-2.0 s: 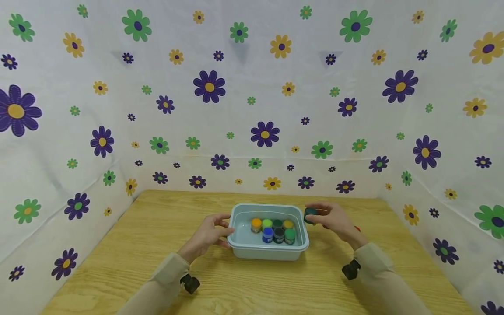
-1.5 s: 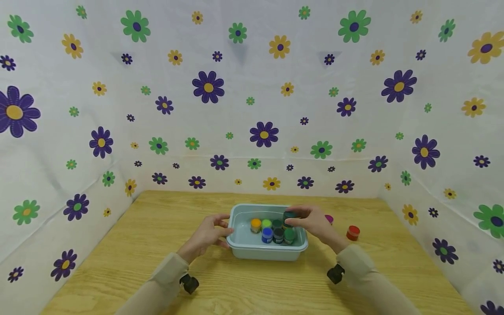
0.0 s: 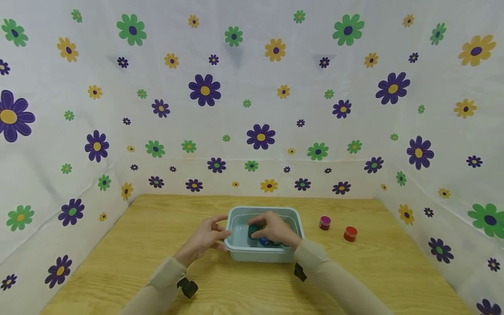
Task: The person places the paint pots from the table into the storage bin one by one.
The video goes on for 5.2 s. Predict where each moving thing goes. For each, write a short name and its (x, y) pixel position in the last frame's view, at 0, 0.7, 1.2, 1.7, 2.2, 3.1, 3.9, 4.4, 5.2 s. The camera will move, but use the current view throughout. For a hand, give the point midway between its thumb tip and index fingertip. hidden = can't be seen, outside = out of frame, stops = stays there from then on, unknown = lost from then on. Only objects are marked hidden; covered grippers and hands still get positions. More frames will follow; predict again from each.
red paint pot: (350, 234) (350, 234) (350, 234) (350, 234) (350, 234) (350, 234) (341, 238) (316, 238) (272, 231)
right hand: (251, 227) (253, 233) (254, 230) (266, 221) (289, 210) (337, 224) (335, 234) (312, 234) (267, 227)

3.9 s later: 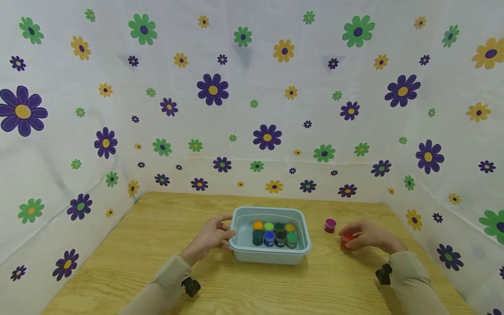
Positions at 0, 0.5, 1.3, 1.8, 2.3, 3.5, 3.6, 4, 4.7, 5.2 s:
red paint pot: (346, 241) (321, 240) (277, 231) (261, 220) (253, 216) (248, 224) stops
right hand: (340, 237) (317, 236) (272, 228) (257, 219) (249, 215) (247, 223) (248, 223) (247, 222) (247, 224) (251, 220)

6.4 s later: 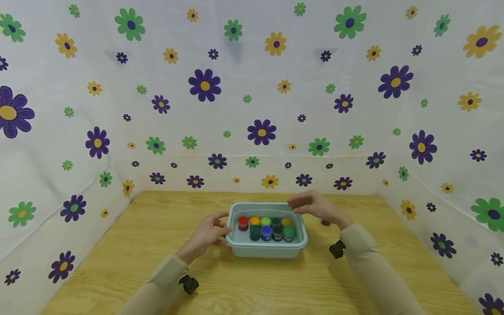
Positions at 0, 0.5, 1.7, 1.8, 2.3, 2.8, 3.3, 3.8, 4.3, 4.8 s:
magenta paint pot: (325, 221) (325, 221) (323, 220) (323, 217) (318, 209) (301, 210) (281, 216) (271, 218) (255, 220) (244, 220)
right hand: (291, 205) (316, 207) (319, 215) (319, 214) (314, 205) (297, 206) (276, 213) (267, 215) (250, 216) (240, 216)

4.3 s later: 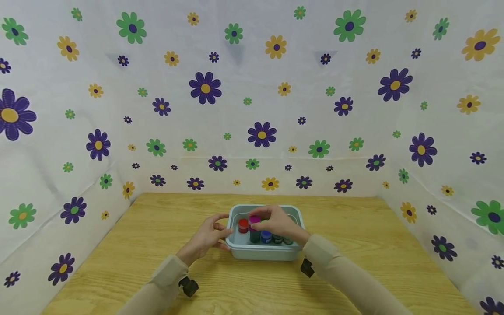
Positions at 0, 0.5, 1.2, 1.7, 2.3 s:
magenta paint pot: (255, 222) (244, 222) (245, 232) stops
right hand: (251, 218) (240, 218) (242, 229) stops

